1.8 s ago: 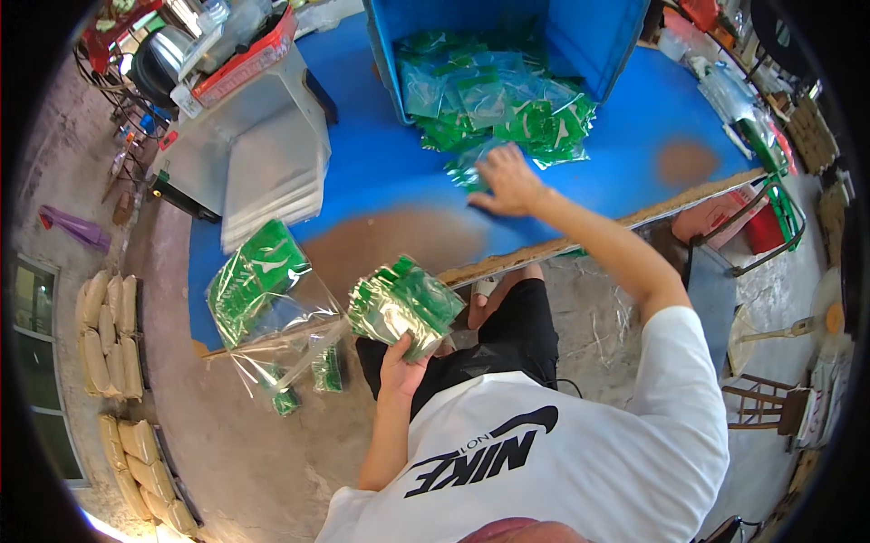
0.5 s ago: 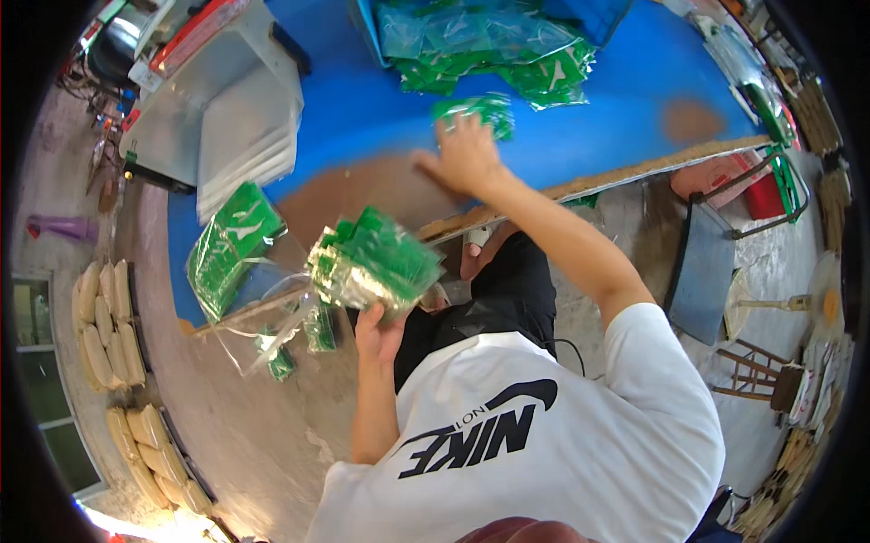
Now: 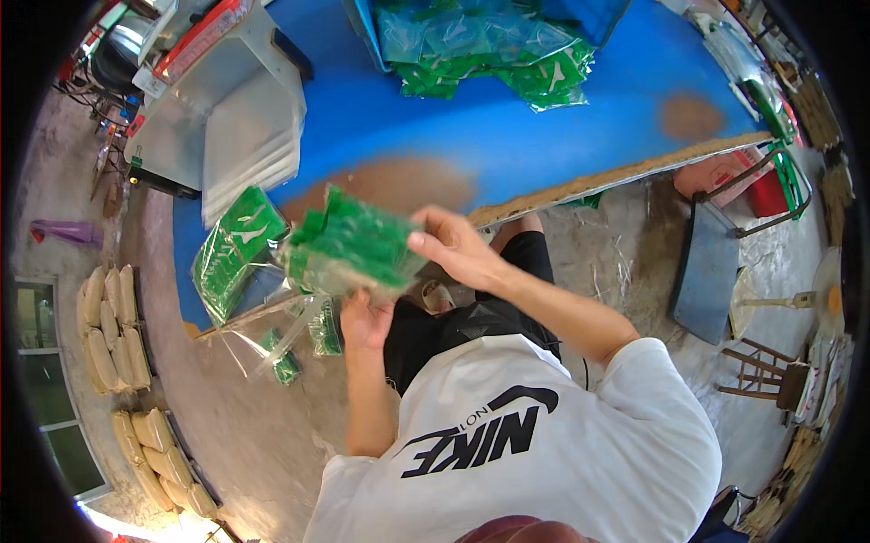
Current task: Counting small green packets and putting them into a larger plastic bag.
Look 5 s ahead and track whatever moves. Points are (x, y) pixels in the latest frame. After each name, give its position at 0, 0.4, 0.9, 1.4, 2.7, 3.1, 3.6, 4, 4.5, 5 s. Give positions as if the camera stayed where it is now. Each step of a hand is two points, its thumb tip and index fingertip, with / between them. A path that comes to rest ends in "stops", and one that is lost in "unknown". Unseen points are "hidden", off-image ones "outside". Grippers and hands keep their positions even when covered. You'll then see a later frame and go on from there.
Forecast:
stack of small green packets: (348, 250) (392, 184) (389, 192) (374, 201) (372, 283) (378, 281) (373, 278) (371, 276) (393, 269) (385, 269)
loose pile of green packets: (483, 49) (483, 49) (483, 49) (484, 43) (463, 104) (455, 91) stops
left hand: (362, 293)/(359, 256) (408, 224)/(336, 167) (406, 227)/(385, 186) (403, 218)/(381, 200) (376, 314)/(379, 282) (383, 316)/(380, 286) (385, 307)/(380, 280) (384, 314)/(381, 287) (394, 311)/(400, 279) (385, 316)/(396, 277)
right hand: (405, 247)/(405, 209) (410, 220)/(415, 151) (412, 224)/(413, 173) (410, 43)/(427, 16) (438, 219)/(443, 179) (439, 210)/(418, 199) (403, 219)/(403, 210) (422, 243)/(404, 229) (436, 253)/(430, 222) (440, 241)/(427, 215)

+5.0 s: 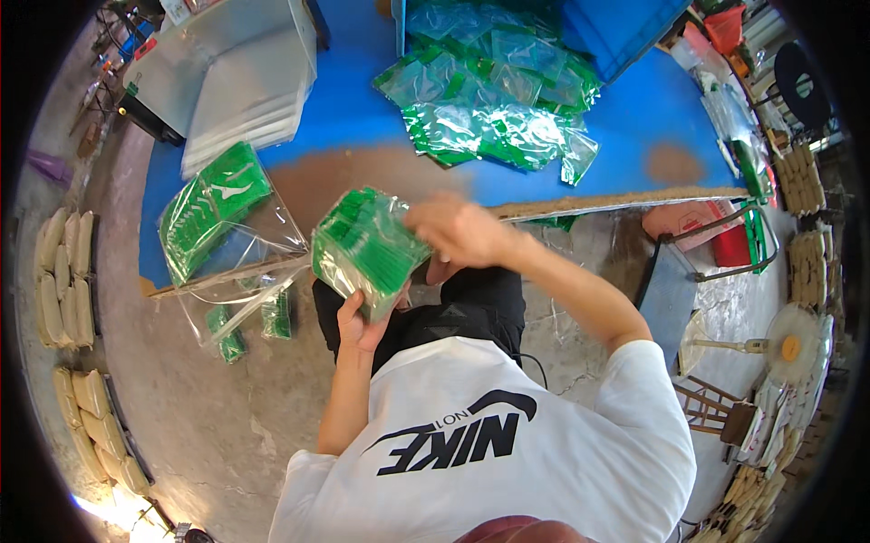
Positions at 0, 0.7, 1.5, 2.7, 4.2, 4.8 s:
stack of small green packets: (367, 248) (341, 259) (346, 271) (348, 173) (386, 187) (375, 240)
left hand: (360, 296)/(373, 260) (341, 300)/(345, 262) (335, 319)/(347, 287) (362, 201)/(306, 142) (379, 229)/(357, 202) (340, 259)/(315, 212)
right hand: (429, 229)/(419, 202) (390, 223)/(374, 209) (444, 184)/(433, 157) (364, 215)/(367, 150) (406, 196)/(415, 170) (389, 266)/(377, 200)

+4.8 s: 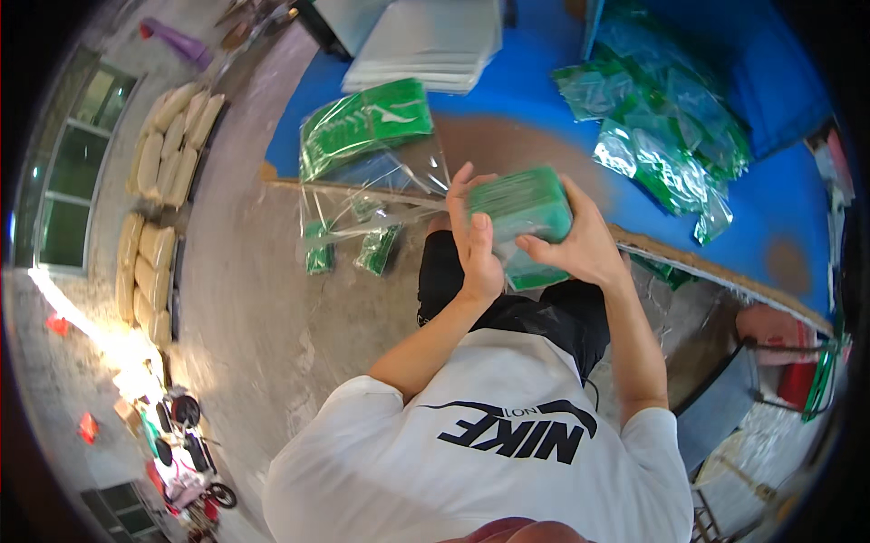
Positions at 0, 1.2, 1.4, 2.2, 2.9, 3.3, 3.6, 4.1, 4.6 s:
stack of small green packets: (518, 213) (422, 222) (443, 182) (477, 164) (507, 150) (495, 162) (490, 164) hidden hidden
large clear plastic bag of green packets: (371, 149) (374, 136) (391, 138) (453, 137) (498, 153) (499, 164) (494, 166) (496, 174) (517, 172)
left hand: (482, 216)/(470, 166) (382, 155)/(383, 144) (418, 140)/(417, 132) (526, 124)/(522, 117) (460, 113)/(463, 110) (466, 131)/(461, 114) (471, 130)/(458, 113) (489, 108)/(490, 104) (457, 183)/(454, 158)
right hand: (522, 241)/(531, 178) (415, 201)/(416, 191) (438, 160)/(431, 160) (475, 105)/(451, 113) (520, 114)/(493, 117) (508, 113)/(468, 117) (503, 121)/(466, 130) (533, 126)/(542, 148) (537, 218)/(536, 211)

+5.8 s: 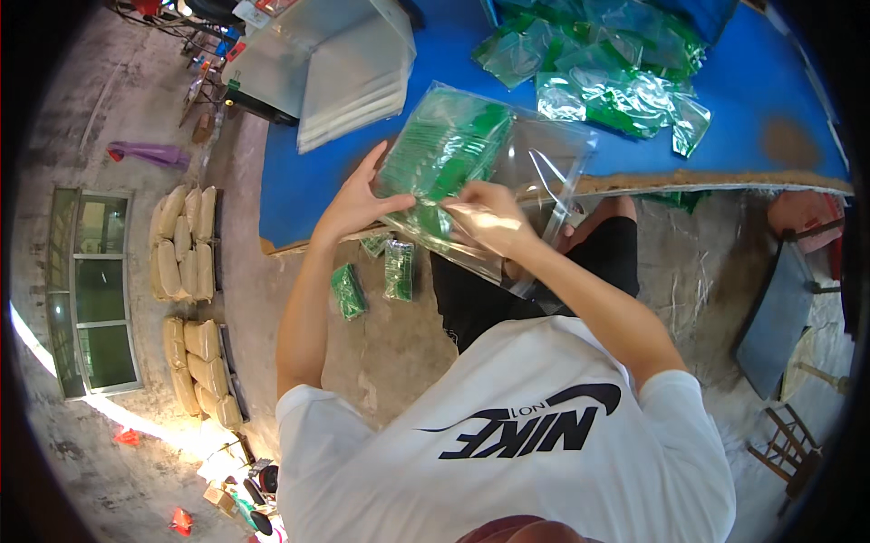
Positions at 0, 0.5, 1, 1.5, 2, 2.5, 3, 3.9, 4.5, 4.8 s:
large clear plastic bag of green packets: (469, 172) (454, 157) (456, 145) (490, 152) (473, 164) (411, 182) (363, 184) stops
stack of small green packets: hidden hidden hidden hidden hidden hidden (487, 195) (490, 200) (499, 206) (477, 213)
left hand: (412, 198)/(382, 146) (400, 179)/(385, 155) (419, 161)/(416, 161) (445, 165)/(400, 141) (458, 157)/(430, 97) (409, 189)/(405, 144) (497, 212)/(513, 212) (497, 230)/(495, 216) (501, 231)/(500, 217) (481, 240)/(479, 223)
right hand: (438, 201)/(450, 213) (431, 178)/(439, 201) (448, 163)/(444, 165) (522, 139)/(525, 152) (495, 211)/(480, 217) (593, 163)/(610, 121) (520, 202)/(506, 184) (540, 144)/(549, 143) (540, 141)/(548, 135) (539, 197)/(535, 172)

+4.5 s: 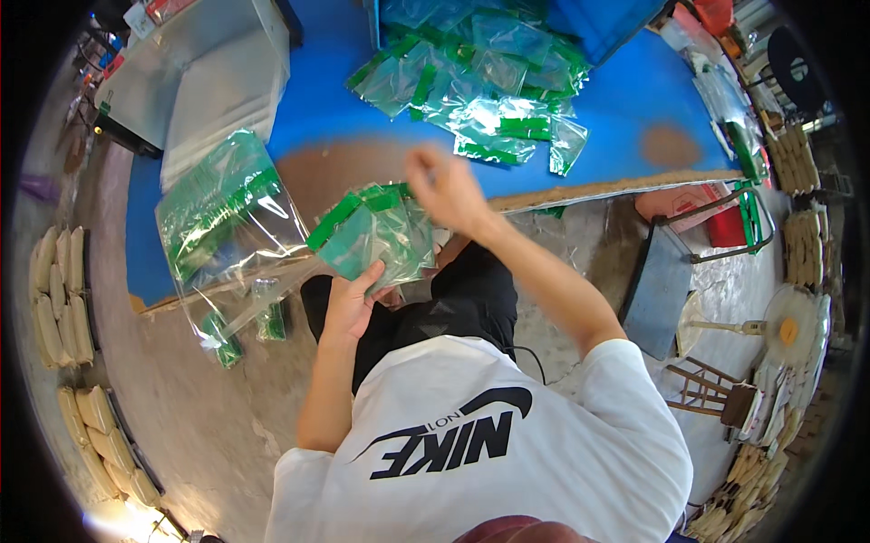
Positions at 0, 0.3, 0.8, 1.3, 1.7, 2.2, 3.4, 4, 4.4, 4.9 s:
stack of small green packets: (372, 238) (350, 247) (350, 236) (343, 245) (338, 253) (340, 252) (371, 241) (386, 258) (363, 253) (361, 244)
left hand: (377, 264)/(374, 249) (357, 276)/(353, 257) (366, 268)/(364, 249) (355, 264)/(356, 247) (352, 278)/(348, 257) (349, 278)/(349, 259) (375, 271)/(373, 250) (374, 298)/(369, 251) (361, 296)/(359, 261) (365, 273)/(365, 255)
right hand: (417, 169)/(425, 162) (415, 226)/(411, 200) (401, 167)/(400, 140) (402, 207)/(390, 187) (383, 159)/(382, 127) (420, 191)/(397, 168) (487, 139)/(490, 115) (449, 234)/(447, 223) (468, 133)/(480, 106) (475, 104)/(499, 82)

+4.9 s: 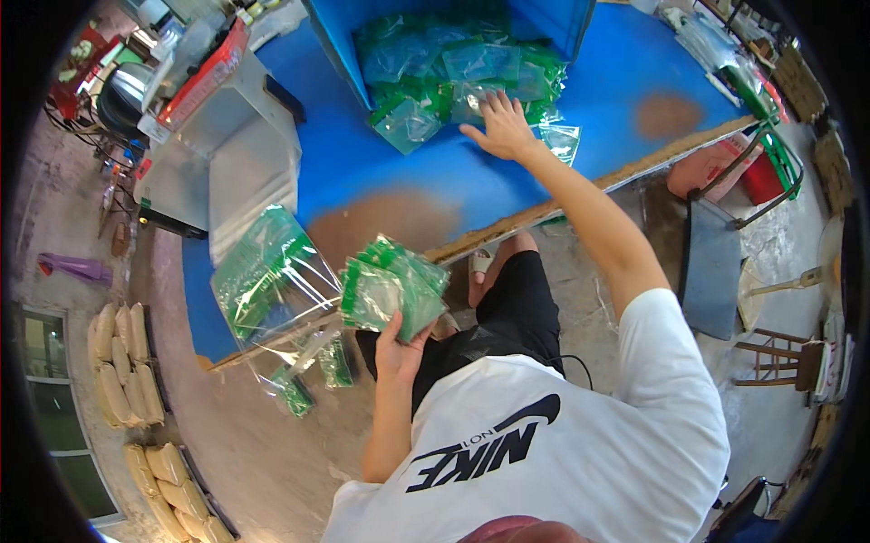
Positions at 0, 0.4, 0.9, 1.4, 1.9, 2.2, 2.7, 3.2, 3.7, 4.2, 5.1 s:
stack of small green packets: (391, 288) (384, 291) (372, 299) (407, 292) (394, 274) (386, 213) (389, 216) (374, 229) (362, 236) (357, 228) (400, 302)
loose pile of green packets: (459, 76) (459, 76) (459, 76) (459, 76) (459, 76) (459, 76) (459, 76) (459, 76) (453, 68) (464, 95) (456, 108)
left hand: (398, 312)/(398, 297) (392, 319)/(395, 301) (374, 329)/(375, 312) (403, 318)/(401, 298) (404, 292)/(404, 270) (401, 248)/(372, 210) (404, 244)/(367, 210) (398, 250)/(377, 238) (391, 251)/(357, 244) (384, 239)/(360, 231) (403, 327)/(396, 308)
right hand: (459, 136)/(476, 108) (411, 254)/(409, 243) (415, 247)/(422, 229) (481, 207)/(477, 197) (442, 275)/(420, 227) (409, 237)/(408, 160) (410, 241)/(409, 191) (441, 79)/(442, 40) (393, 93)/(405, 60) (436, 167)/(433, 119) (443, 195)/(440, 180)

